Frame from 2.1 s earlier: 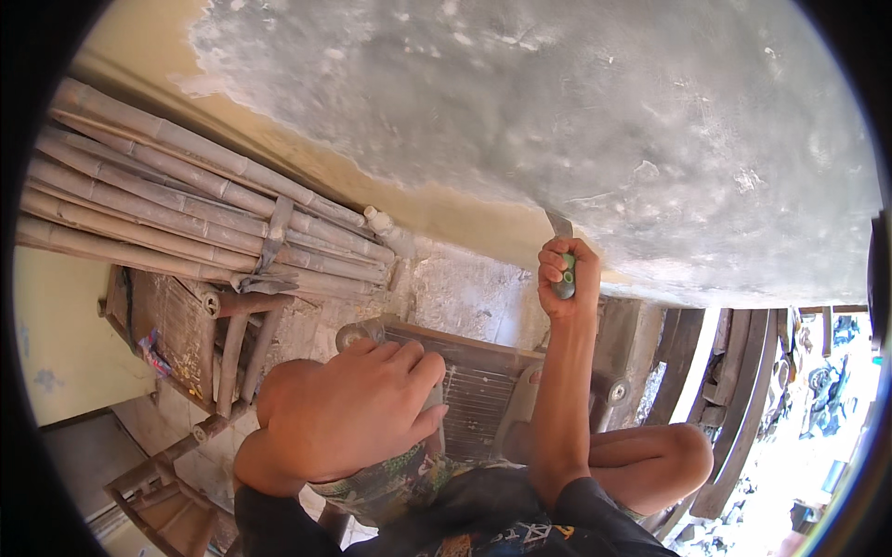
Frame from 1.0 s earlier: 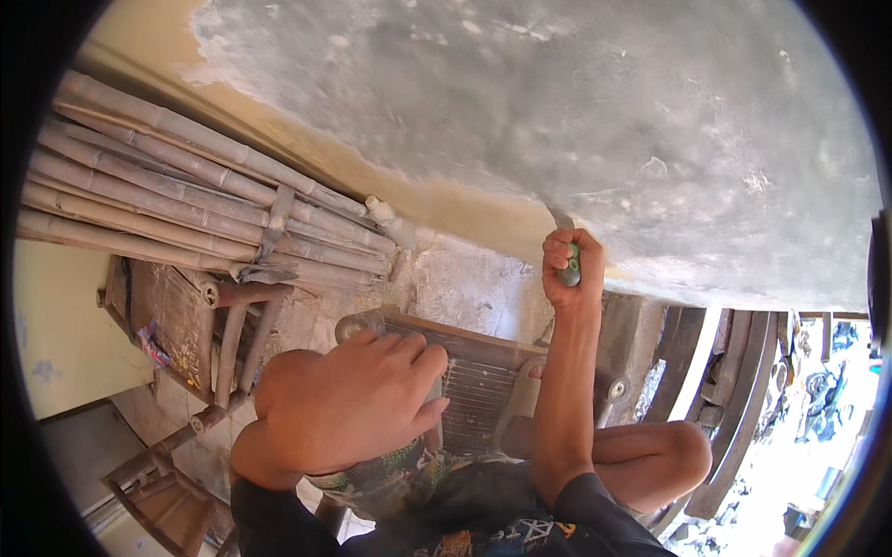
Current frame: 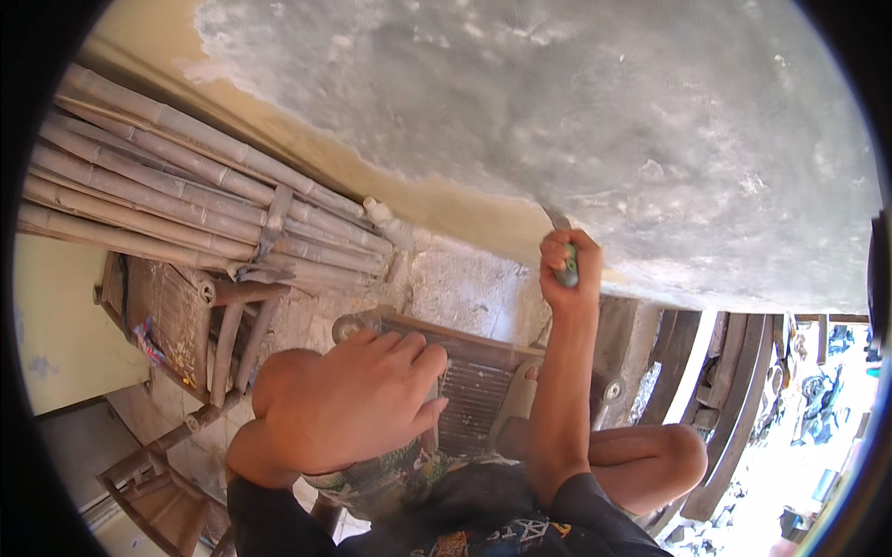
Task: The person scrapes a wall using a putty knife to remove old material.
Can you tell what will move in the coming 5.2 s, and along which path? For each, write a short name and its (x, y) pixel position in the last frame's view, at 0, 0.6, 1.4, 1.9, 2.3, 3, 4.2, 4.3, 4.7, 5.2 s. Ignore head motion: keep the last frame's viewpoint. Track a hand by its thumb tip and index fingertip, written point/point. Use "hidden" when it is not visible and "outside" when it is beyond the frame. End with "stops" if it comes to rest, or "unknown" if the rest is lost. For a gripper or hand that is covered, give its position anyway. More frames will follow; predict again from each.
putty knife with green handle: (566, 242) (572, 250) (566, 243) (579, 267) (589, 269) (587, 254) (606, 285) (605, 292) (615, 292) (624, 287)
right hand: (566, 236)/(565, 240) (572, 242)/(574, 248) (572, 245)/(573, 251) (576, 248)/(576, 255) (591, 258)/(592, 268) (590, 252)/(591, 260) (612, 280)/(610, 285) (615, 287)/(610, 290) (621, 289)/(620, 295) (625, 284)/(628, 290)

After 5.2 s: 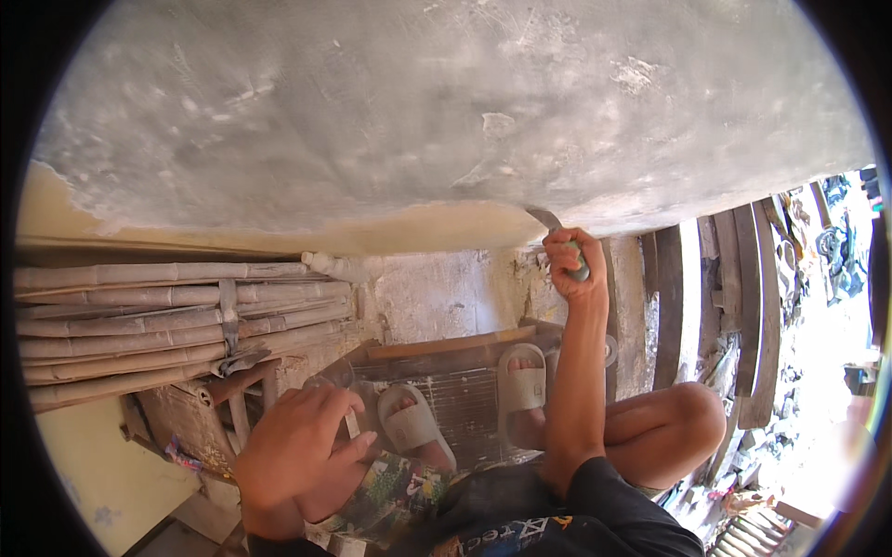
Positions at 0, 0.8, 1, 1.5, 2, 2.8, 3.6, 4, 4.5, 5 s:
left hand: (368, 440)/(352, 415) (371, 437)/(354, 410) (372, 436)/(355, 408) (370, 431)/(355, 404) (369, 426)/(354, 399) (365, 424)/(350, 395) (368, 425)/(351, 397) stops
right hand: (564, 235)/(568, 240) (569, 238)/(570, 243) (565, 236)/(566, 243) (570, 235)/(573, 241) (567, 237)/(570, 242) (579, 235)/(581, 242) stops

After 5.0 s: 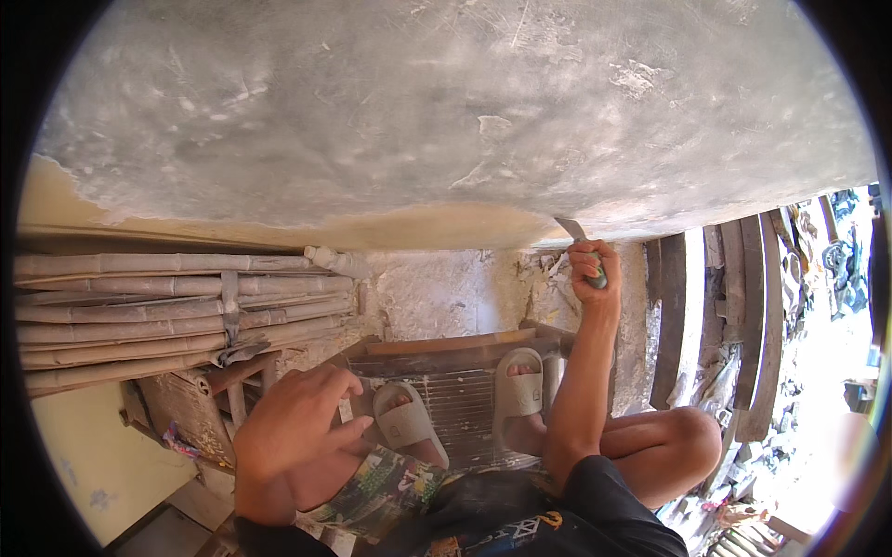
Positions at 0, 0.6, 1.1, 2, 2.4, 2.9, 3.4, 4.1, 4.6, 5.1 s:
putty knife with green handle: (585, 246) (579, 245) (577, 246) (570, 249) (577, 248) (561, 268) (569, 247) stops
left hand: (366, 423)/(350, 394) (368, 420)/(351, 389) (360, 419)/(347, 389) (358, 412)/(343, 382) (361, 417)/(346, 387) (355, 433)/(340, 400) (351, 435)/(334, 401) (355, 429)/(337, 396) (348, 424)/(330, 392) (353, 422)/(334, 391)
right hand: (586, 238)/(588, 244) (585, 239)/(586, 245) (579, 236)/(580, 241) (580, 238)/(579, 242) (581, 235)/(579, 240) (561, 259)/(557, 268) (572, 237)/(572, 244) stops

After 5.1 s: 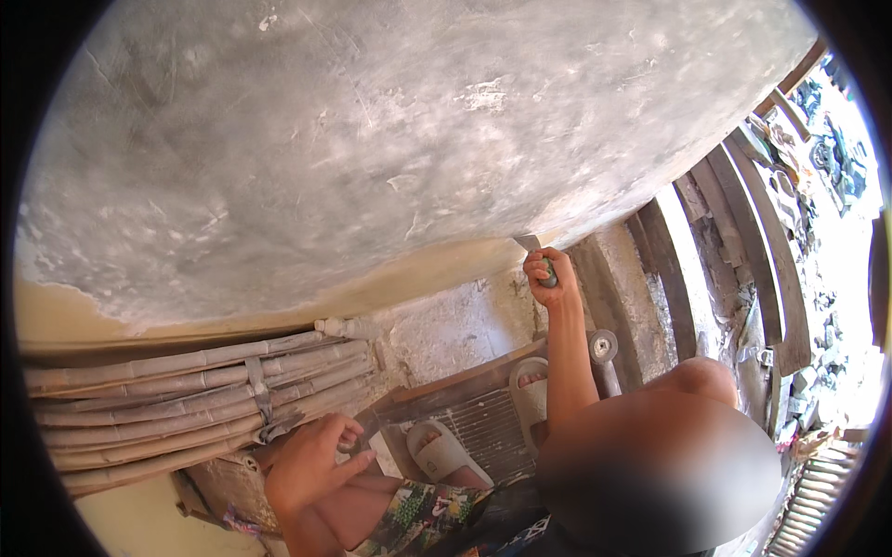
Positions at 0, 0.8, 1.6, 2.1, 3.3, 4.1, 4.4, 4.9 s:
left hand: (373, 456)/(353, 434) (374, 456)/(354, 430) (376, 462)/(356, 438) (378, 467)/(361, 441) stops

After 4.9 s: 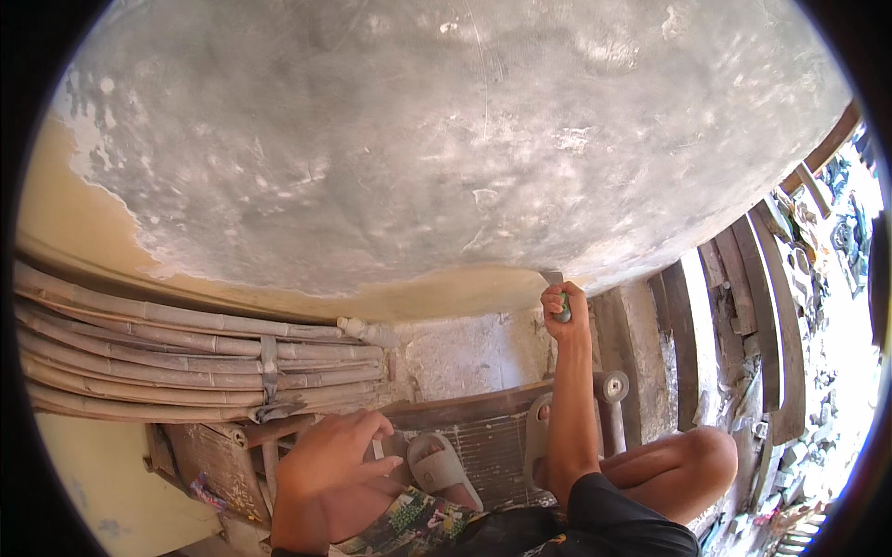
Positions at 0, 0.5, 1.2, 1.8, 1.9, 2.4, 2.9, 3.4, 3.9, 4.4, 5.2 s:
putty knife with green handle: (559, 292) (568, 292) (562, 292) (563, 295) (559, 293) (553, 317) (568, 296) (568, 289) stops
right hand: (560, 284)/(563, 291) (569, 281)/(571, 286) (562, 286)/(563, 291) (560, 285)/(562, 292) (561, 287)/(562, 294) (549, 307)/(548, 313) (571, 288)/(567, 294) (571, 279)/(570, 285) (566, 280)/(565, 286) stops

